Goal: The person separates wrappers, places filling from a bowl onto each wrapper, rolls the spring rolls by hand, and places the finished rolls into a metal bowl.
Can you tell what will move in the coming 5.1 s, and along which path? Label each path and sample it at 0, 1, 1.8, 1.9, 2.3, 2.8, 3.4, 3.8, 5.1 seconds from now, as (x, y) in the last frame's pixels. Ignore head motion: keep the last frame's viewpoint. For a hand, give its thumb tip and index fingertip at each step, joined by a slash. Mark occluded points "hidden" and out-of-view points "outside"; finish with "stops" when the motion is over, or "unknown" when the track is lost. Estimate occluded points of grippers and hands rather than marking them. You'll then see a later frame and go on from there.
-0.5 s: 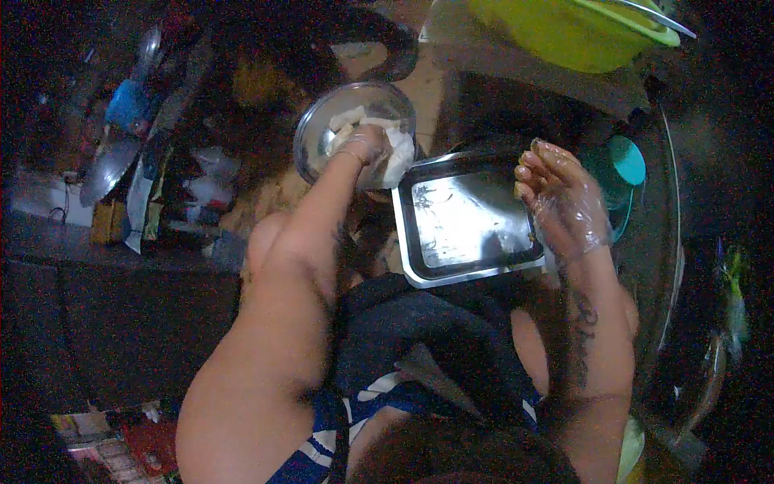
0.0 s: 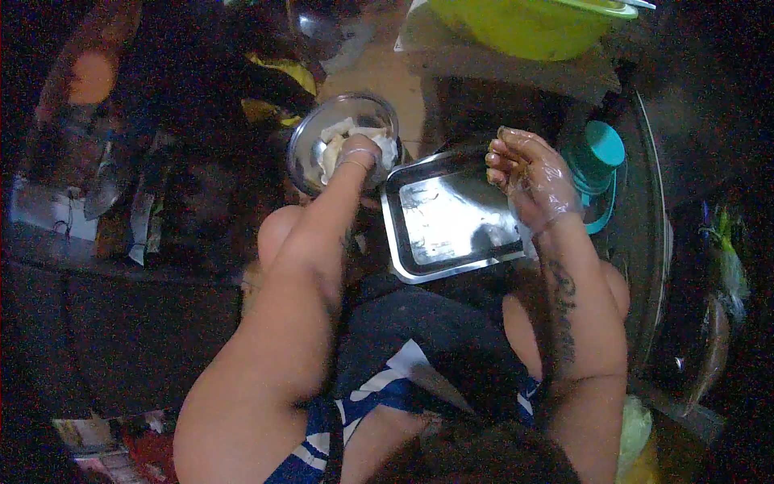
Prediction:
rectangular steel tray: (457, 215) (435, 210) (441, 211) (444, 209) (449, 190) stops
stack of white wrappers: (373, 150) (331, 166) (303, 171) (300, 171) (363, 161) stops
thin white spring roll wrapper: hidden hidden hidden hidden hidden hidden hidden (310, 161) (370, 142)
left hand: (372, 150)/(367, 149) (344, 133)/(341, 128) (307, 133)/(306, 130) (304, 135)/(303, 132) (287, 136)/(288, 136) (253, 137)/(255, 136) (235, 143)/(238, 142) (224, 158)/(228, 150) (279, 142)/(284, 140)
right hand: (511, 133)/(504, 134) (442, 180)/(452, 177) (436, 178)/(449, 175) (441, 185)/(454, 183) (442, 201)/(454, 203) (305, 182)/(295, 170) (269, 192)/(272, 187) (253, 158)/(258, 158) (290, 123)/(295, 121)

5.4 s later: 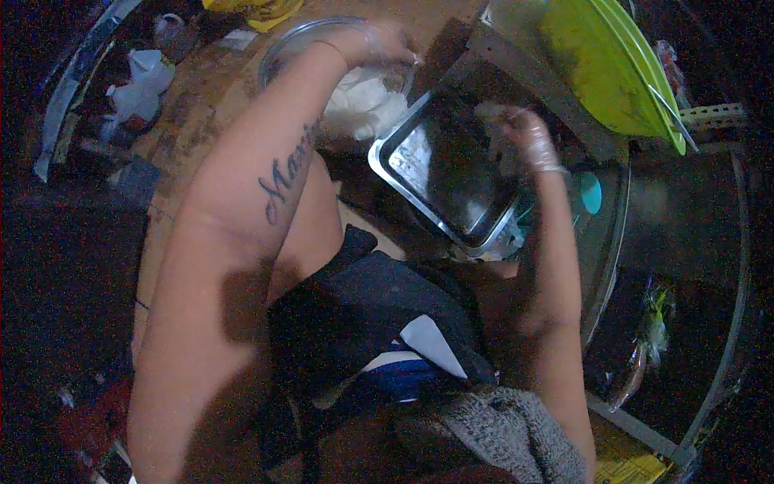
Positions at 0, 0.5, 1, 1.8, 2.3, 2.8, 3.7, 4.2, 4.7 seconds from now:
thin white spring roll wrapper: (498, 136) (447, 163) (447, 163) (447, 163) (447, 163) hidden hidden hidden hidden
thin white spring roll wrapper: hidden hidden (353, 117) (509, 156) (504, 135) (516, 145) (466, 153) (527, 175) (519, 140)
left hand: (424, 65)/(411, 58) (401, 45)/(395, 35) (367, 95)/(388, 73) (457, 113)/(456, 104) (497, 110)/(501, 90) (512, 119)/(511, 109) (469, 146)/(475, 124) (533, 151)/(527, 138) (534, 121)/(529, 114)
right hand: (491, 123)/(493, 107) (359, 116)/(374, 103) (377, 85)/(380, 57) (528, 125)/(524, 123) (524, 116)/(518, 112) (537, 136)/(537, 125) (481, 165)/(479, 162) (568, 162)/(558, 148) (561, 154)/(558, 148)

